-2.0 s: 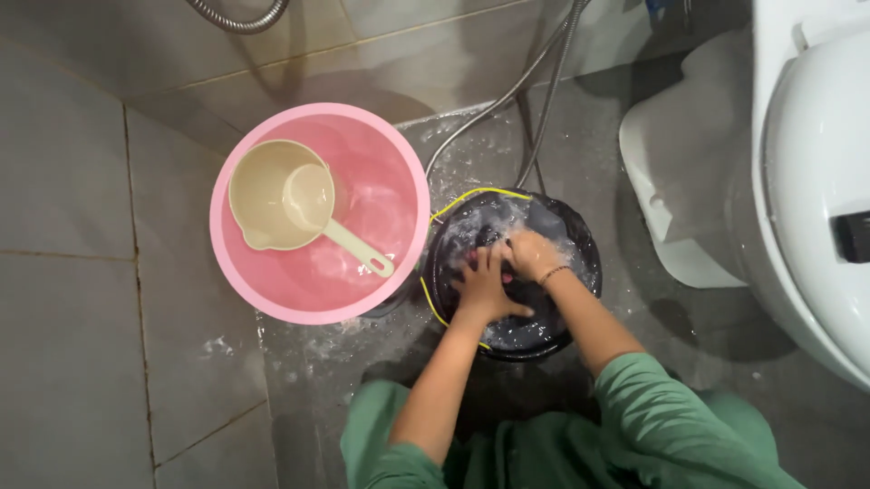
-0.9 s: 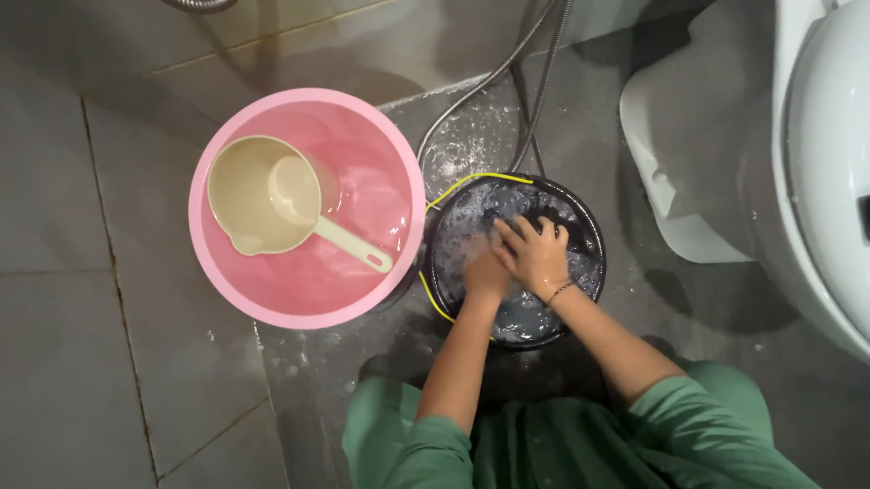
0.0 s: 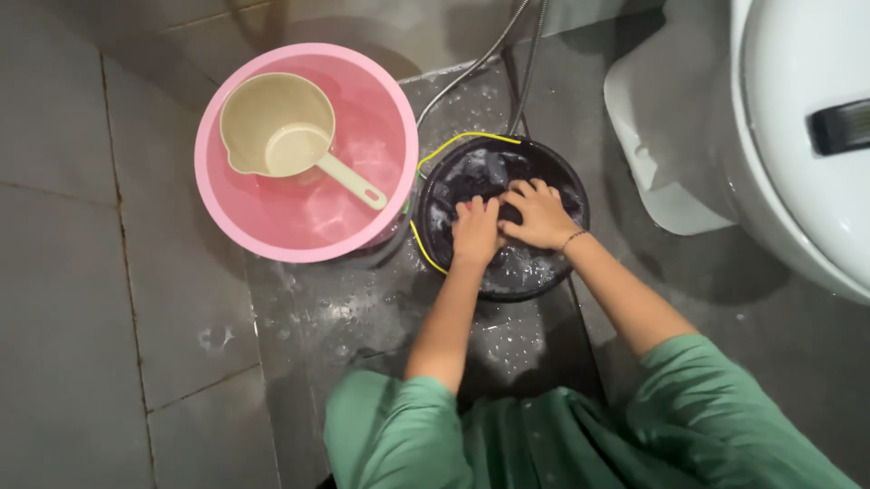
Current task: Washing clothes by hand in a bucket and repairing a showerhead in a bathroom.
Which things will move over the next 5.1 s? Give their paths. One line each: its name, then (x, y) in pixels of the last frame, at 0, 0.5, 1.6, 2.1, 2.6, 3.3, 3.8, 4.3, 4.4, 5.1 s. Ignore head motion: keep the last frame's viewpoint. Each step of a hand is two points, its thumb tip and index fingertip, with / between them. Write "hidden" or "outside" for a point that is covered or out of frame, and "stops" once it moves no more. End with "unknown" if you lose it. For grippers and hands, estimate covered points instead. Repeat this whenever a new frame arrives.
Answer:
bunch of wet dark and pink clothes: (500, 211) (499, 209) (505, 236) (502, 211) (496, 214) (497, 211) (501, 213) (501, 214) (502, 213) (512, 220)
cream plastic water dipper: (280, 128) (280, 128) (280, 128) (280, 128) (275, 136) (337, 137) (342, 138) (346, 88) (310, 112) (311, 124)
left hand: (503, 242)/(495, 205) (498, 264)/(495, 193) (477, 230)/(480, 220) (460, 209)/(452, 212) (332, 171)/(334, 171) (336, 193)/(338, 207) (353, 227)/(330, 217) (354, 214)/(335, 211) (338, 214)/(321, 215) (505, 222)/(480, 205)
right hand: (502, 228)/(502, 199) (500, 253)/(496, 215) (483, 211)/(486, 206) (488, 236)/(489, 199) (485, 234)/(488, 199) (478, 229)/(487, 193) (464, 230)/(488, 190) (464, 230)/(488, 191) (464, 229)/(487, 191) (523, 264)/(527, 231)

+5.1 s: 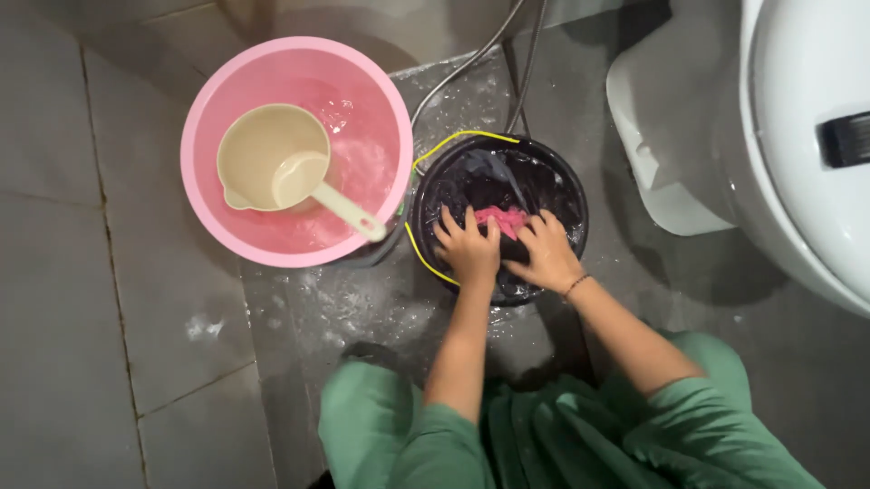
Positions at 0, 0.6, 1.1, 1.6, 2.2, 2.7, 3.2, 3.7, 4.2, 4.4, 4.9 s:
left hand: (494, 220)/(469, 202) (476, 210)/(466, 199) (477, 199)/(467, 205) (487, 245)/(465, 221) (488, 256)/(461, 224) (485, 247)/(463, 217) (507, 259)/(475, 210) (507, 237)/(471, 195) (478, 236)/(463, 201) (490, 254)/(469, 204) (480, 248)/(482, 211)
right hand: (511, 262)/(514, 229) (485, 207)/(498, 206) (491, 190)/(498, 191) (491, 204)/(530, 162) (490, 218)/(503, 210) (478, 236)/(493, 230) (492, 211)/(498, 202) (492, 190)/(503, 193) (490, 246)/(484, 215) (487, 228)/(490, 211) (494, 225)/(495, 207)

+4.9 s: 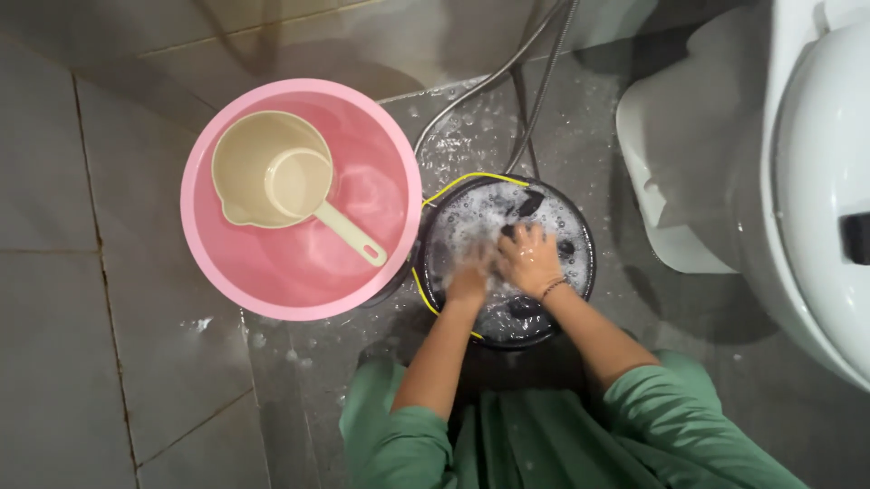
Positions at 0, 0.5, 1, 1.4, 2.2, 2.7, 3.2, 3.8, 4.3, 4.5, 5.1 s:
bunch of wet dark and pink clothes: (508, 255) (511, 258) (509, 253) (516, 252) (555, 280) stops
pink and red detergent sachets: hidden hidden hidden hidden outside outside outside outside outside outside (730, 449)
left hand: (484, 275)/(487, 239) (485, 271)/(483, 227) (508, 300)/(497, 236) (497, 268)/(494, 230) (634, 349)/(653, 313) (662, 440)/(681, 417) (662, 485)/(678, 466) (658, 477)/(667, 457) (669, 476)/(674, 448) (694, 473)/(719, 429) (706, 426)/(710, 416)
right hand: (501, 260)/(502, 241) (494, 277)/(499, 238) (519, 286)/(500, 241) (523, 282)/(500, 235) (705, 422)/(716, 414) outside outside outside outside outside/(721, 486) (699, 454)/(697, 438)

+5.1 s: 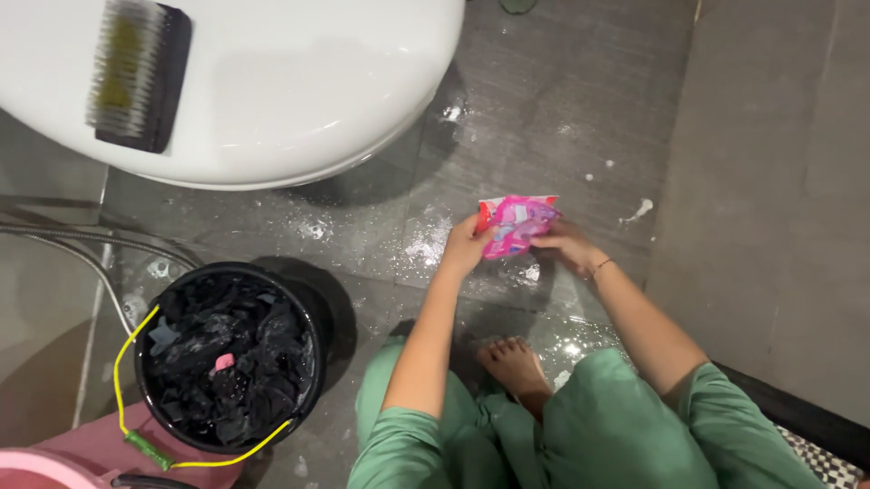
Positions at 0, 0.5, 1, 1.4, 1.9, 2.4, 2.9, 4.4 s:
pink and red detergent sachets: (517, 225) (509, 219) (534, 189) (347, 225) (202, 428) outside outside outside
left hand: (497, 229)/(495, 216) (506, 231)/(501, 226) (533, 191)/(529, 187) (346, 229)/(342, 225) (235, 395)/(230, 397) outside outside outside
right hand: (530, 240)/(527, 225) (516, 229)/(520, 202) (538, 205)/(538, 176) (371, 215)/(336, 198) (222, 404)/(178, 409) outside outside outside

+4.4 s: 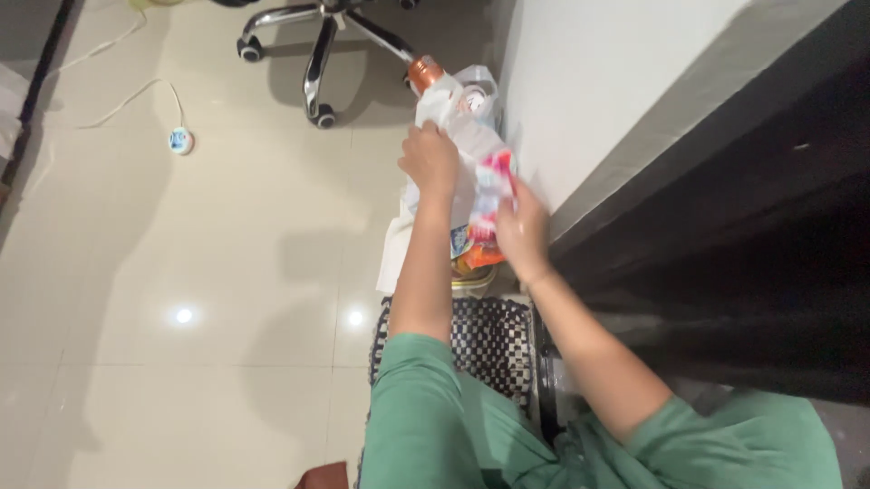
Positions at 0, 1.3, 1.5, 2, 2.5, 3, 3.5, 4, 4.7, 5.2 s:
pink and red detergent sachets: (492, 194) (486, 100) (477, 84) (431, 96) (437, 113) (437, 113) hidden hidden hidden hidden
white plastic bag with red print: (451, 136) (349, 214) (349, 214) (349, 214) (349, 214) (349, 214) (349, 214) (349, 214) (361, 228) (361, 233)
plastic bottle with orange cap and label: (426, 75) (426, 75) (426, 75) (426, 75) (416, 85) (432, 66) (430, 102) (465, 107) (457, 93) (457, 93)
translucent plastic trash bag: (474, 95) (474, 95) (463, 101) (456, 107) (445, 121) (449, 128) (435, 118) (438, 117) (425, 116) (430, 114)
left hand: (444, 135)/(435, 134) (387, 140)/(377, 121) (442, 120)/(450, 88) (428, 133)/(435, 127) (423, 126)/(426, 118) (426, 127)/(427, 120) (428, 123)/(431, 116) (413, 142)/(401, 118) (322, 230)/(327, 228) (377, 250)/(356, 244)
right hand: (506, 198)/(505, 175) (506, 120)/(519, 99) (500, 104)/(513, 84) (461, 117)/(457, 103) (454, 114)/(459, 104) (474, 79)/(477, 63) (445, 99)/(452, 89) (481, 105)/(493, 82) (442, 115)/(450, 97) (439, 178)/(442, 151)

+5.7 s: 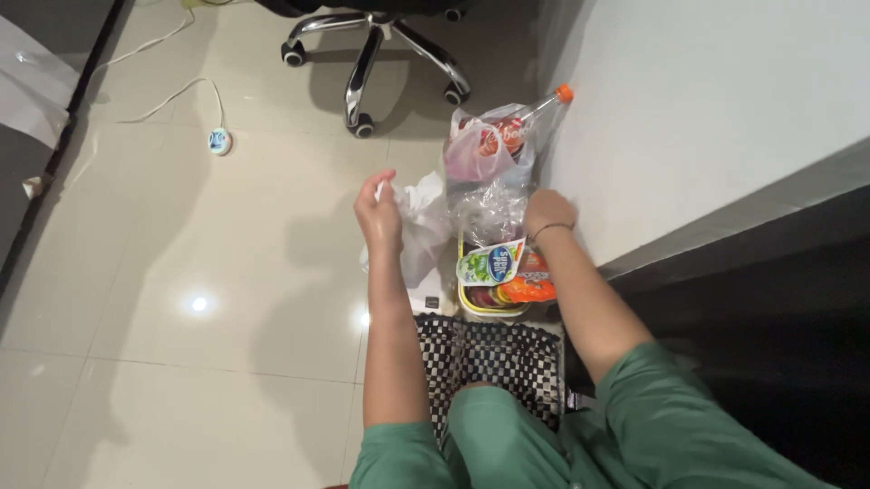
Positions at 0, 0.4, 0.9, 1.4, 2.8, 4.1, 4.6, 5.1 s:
white plastic bag with red print: (413, 228) (437, 175) (461, 159) (490, 178) (490, 204) (508, 183) (533, 222) (544, 245)
left hand: (386, 181)/(392, 173) (419, 59)/(429, 41) (450, 31)/(455, 9) (511, 78)/(519, 59) (538, 171)/(513, 182) (549, 162)/(532, 160) (542, 183)/(523, 181) (551, 382)/(518, 373)
right hand: (539, 200)/(540, 204) (538, 184)/(540, 188) (527, 235)/(533, 236) (522, 239)/(530, 228) (546, 192)/(553, 177) (537, 258)/(533, 242) (550, 275)/(553, 257) (592, 389)/(580, 356)

